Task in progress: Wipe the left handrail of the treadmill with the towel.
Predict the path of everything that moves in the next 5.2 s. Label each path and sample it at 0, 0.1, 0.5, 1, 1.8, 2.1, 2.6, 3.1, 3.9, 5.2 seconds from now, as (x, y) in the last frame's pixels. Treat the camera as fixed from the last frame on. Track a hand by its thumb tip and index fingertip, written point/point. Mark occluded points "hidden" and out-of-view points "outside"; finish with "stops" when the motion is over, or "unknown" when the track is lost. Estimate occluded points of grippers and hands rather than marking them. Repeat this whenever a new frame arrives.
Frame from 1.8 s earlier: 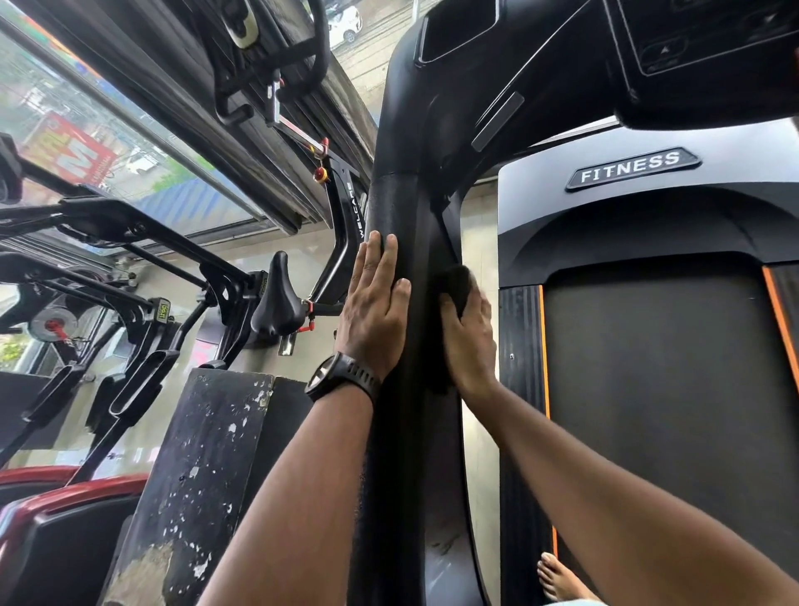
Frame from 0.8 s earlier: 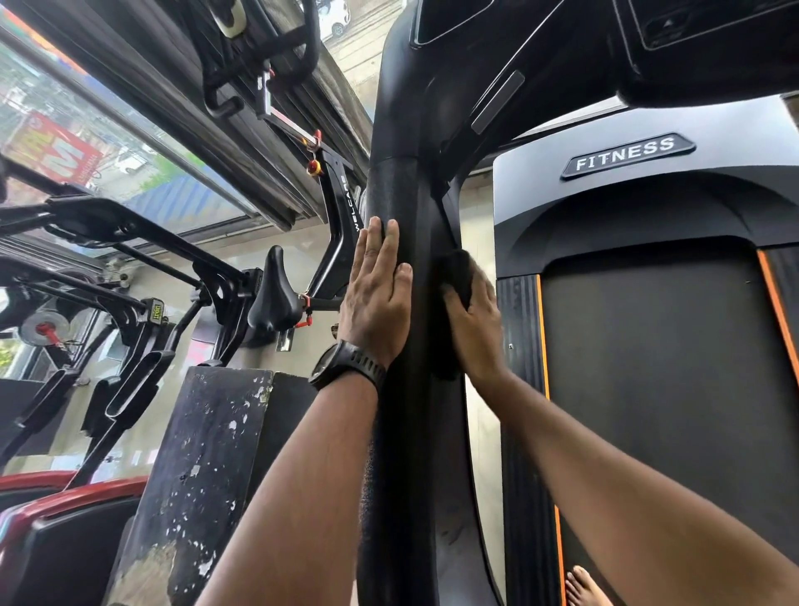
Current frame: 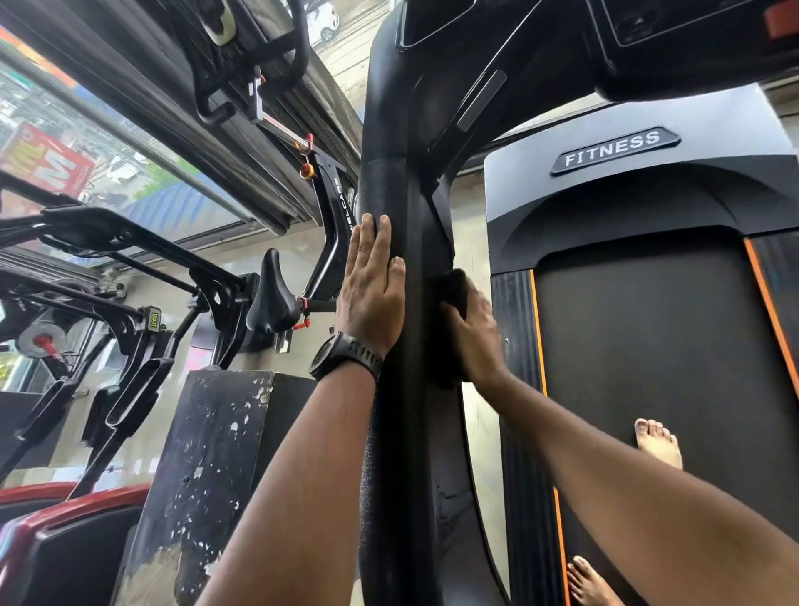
black towel: (452, 322) (441, 322) (436, 322) (445, 336) (437, 357) (451, 350) (442, 352) (452, 359) (441, 370) (446, 403)
left hand: (393, 256)/(378, 215) (393, 257)/(379, 214) (393, 260)/(376, 221) (396, 319)/(376, 275) (393, 315)/(374, 271) (393, 315)/(376, 269) (393, 315)/(375, 269) (393, 313)/(375, 269) (393, 313)/(376, 270) (392, 367)/(374, 319)
right hand: (445, 301)/(461, 271) (435, 309)/(450, 267) (429, 314)/(449, 269) (440, 308)/(458, 276) (431, 342)/(450, 301) (446, 328)/(464, 299) (439, 336)/(458, 296) (448, 343)/(465, 308) (437, 347)/(456, 313) (442, 384)/(460, 343)

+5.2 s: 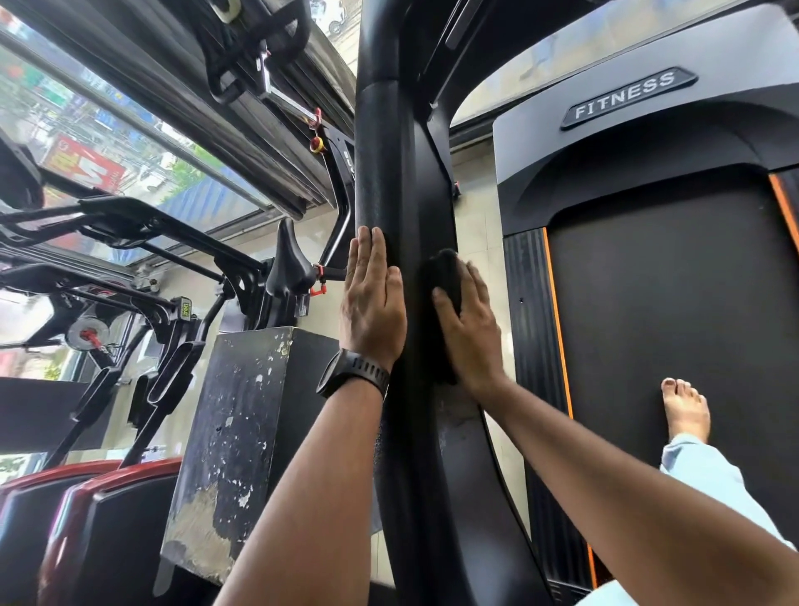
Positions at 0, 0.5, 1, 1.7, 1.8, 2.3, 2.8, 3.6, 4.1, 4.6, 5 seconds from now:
black towel: (444, 309) (445, 321) (445, 305) (455, 321) (456, 320) (445, 345) (459, 351) (428, 362) (454, 357) (454, 373) (452, 373)
left hand: (390, 267)/(372, 228) (393, 266)/(372, 225) (395, 266)/(373, 223) (395, 265)/(373, 224) (395, 265)/(373, 225) (394, 266)/(372, 225) (396, 287)/(374, 245) (394, 332)/(375, 286) (398, 326)/(374, 279) (392, 322)/(376, 277) (392, 321)/(377, 277)
right hand: (440, 289)/(457, 253) (436, 303)/(460, 267) (440, 289)/(458, 251) (451, 304)/(468, 274) (452, 299)/(469, 273) (438, 336)/(453, 294) (453, 331)/(469, 300) (419, 351)/(443, 302) (448, 338)/(468, 302) (445, 358)/(465, 317) (444, 367)/(460, 317)

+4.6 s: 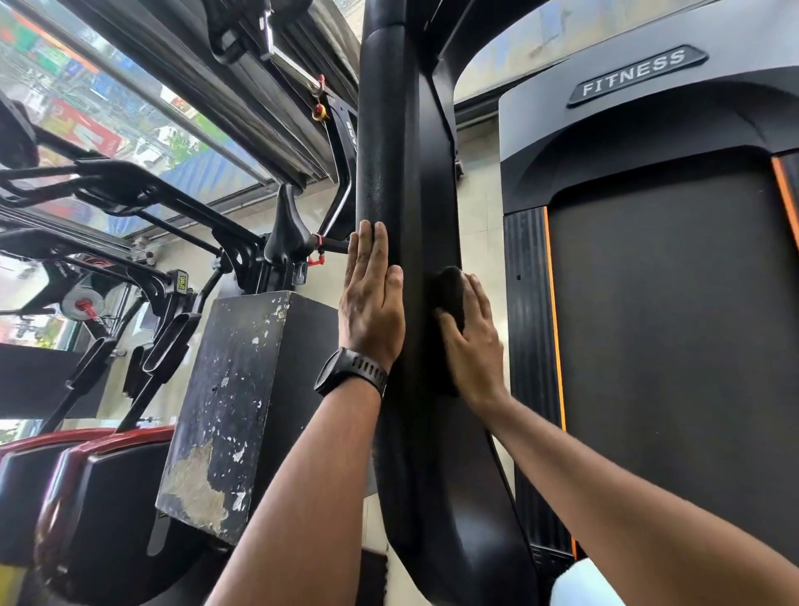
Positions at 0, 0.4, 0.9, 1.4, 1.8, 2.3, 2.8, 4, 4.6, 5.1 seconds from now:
black towel: (448, 322) (446, 321) (461, 333) (447, 345) (447, 352) (438, 359) (426, 323) (443, 355) (462, 351) (452, 364)
left hand: (390, 265)/(375, 221) (389, 264)/(376, 221) (388, 265)/(376, 221) (389, 265)/(375, 222) (388, 266)/(372, 224) (393, 310)/(374, 265) (390, 319)/(376, 272) (406, 323)/(375, 270) (399, 317)/(375, 270) (399, 316)/(375, 269)
right hand: (440, 307)/(461, 269) (439, 315)/(457, 267) (459, 316)/(478, 286) (443, 333)/(460, 292) (445, 337)/(459, 298) (431, 344)/(453, 303) (414, 299)/(438, 257) (436, 338)/(456, 301) (457, 329)/(476, 300) (448, 357)/(462, 313)

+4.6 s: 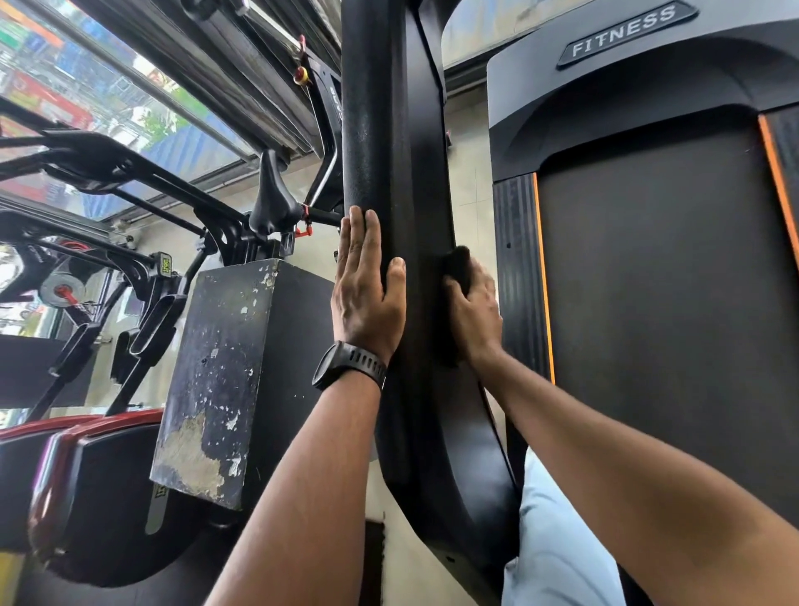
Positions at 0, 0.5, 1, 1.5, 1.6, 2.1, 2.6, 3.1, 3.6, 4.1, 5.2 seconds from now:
black towel: (454, 300) (445, 310) (459, 316) (458, 363) (448, 350) (442, 335) (414, 306) (437, 275) (443, 319) (451, 314) (464, 364)
left hand: (390, 258)/(364, 210) (390, 257)/(364, 209) (389, 257)/(365, 209) (382, 258)/(365, 213) (382, 259)/(365, 213) (386, 280)/(366, 233) (385, 302)/(368, 256) stops
right hand: (449, 277)/(468, 249) (440, 302)/(454, 259) (454, 300)/(468, 269) (451, 341)/(471, 310) (443, 337)/(458, 298) (440, 317)/(455, 279) (400, 306)/(418, 254) (428, 240)/(445, 215) (427, 319)/(456, 286) (446, 302)/(468, 267) (459, 347)/(479, 317)

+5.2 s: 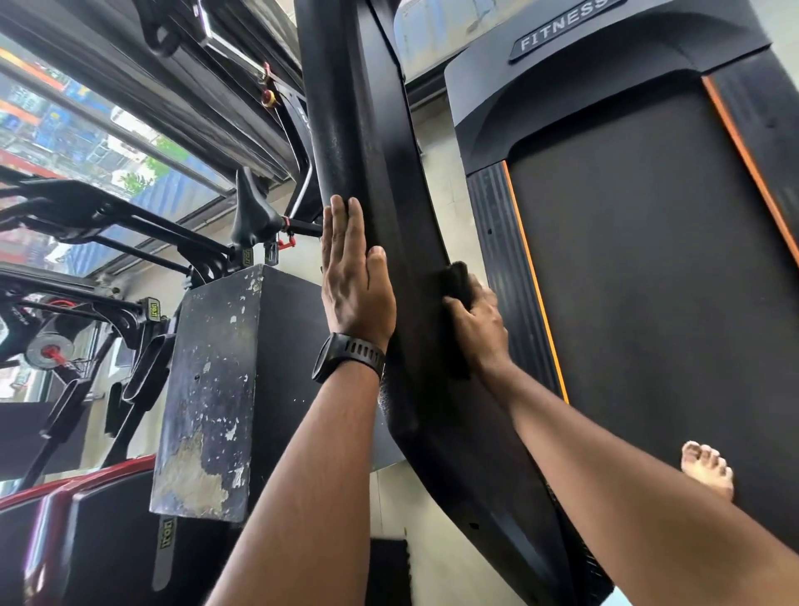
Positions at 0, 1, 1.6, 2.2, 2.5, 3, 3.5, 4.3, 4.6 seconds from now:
black towel: (457, 315) (441, 345) (422, 317) (436, 303) (448, 302) (453, 317) (456, 351) (430, 357) (429, 317)
left hand: (369, 248)/(345, 200) (375, 278)/(351, 233) stops
right hand: (449, 297)/(465, 267) (430, 338)/(446, 288) (409, 310)/(422, 263) (432, 298)/(445, 255) (442, 287)/(454, 253) (448, 302)/(459, 268) (451, 336)/(462, 299) (413, 360)/(433, 308) (426, 303)/(442, 265)

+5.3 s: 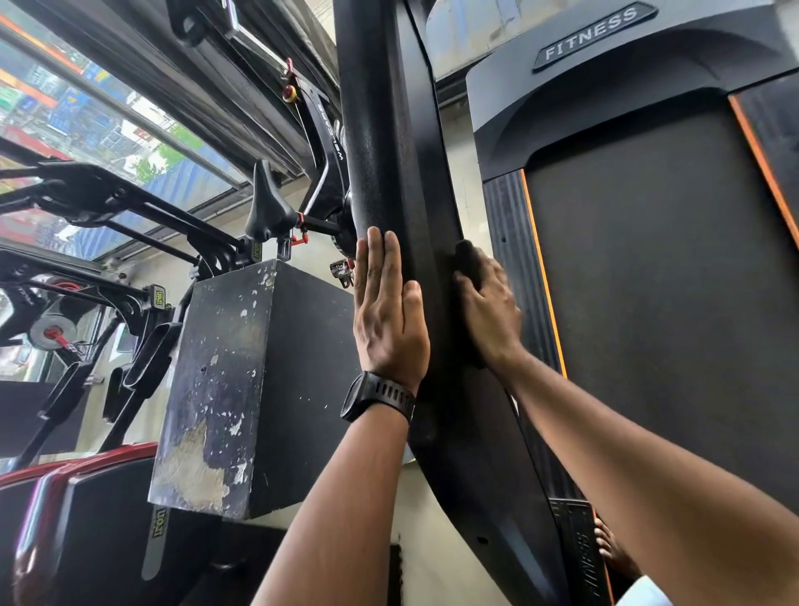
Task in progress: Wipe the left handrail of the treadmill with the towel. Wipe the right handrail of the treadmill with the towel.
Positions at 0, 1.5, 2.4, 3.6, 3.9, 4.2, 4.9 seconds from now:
black towel: (468, 297) (469, 371) (420, 387) hidden hidden hidden outside
left hand: (404, 282)/(383, 235) (406, 282)/(384, 234) (390, 376)/(398, 344) unknown
right hand: (462, 270)/(475, 243) (464, 368)/(478, 321) (410, 411)/(401, 339) unknown

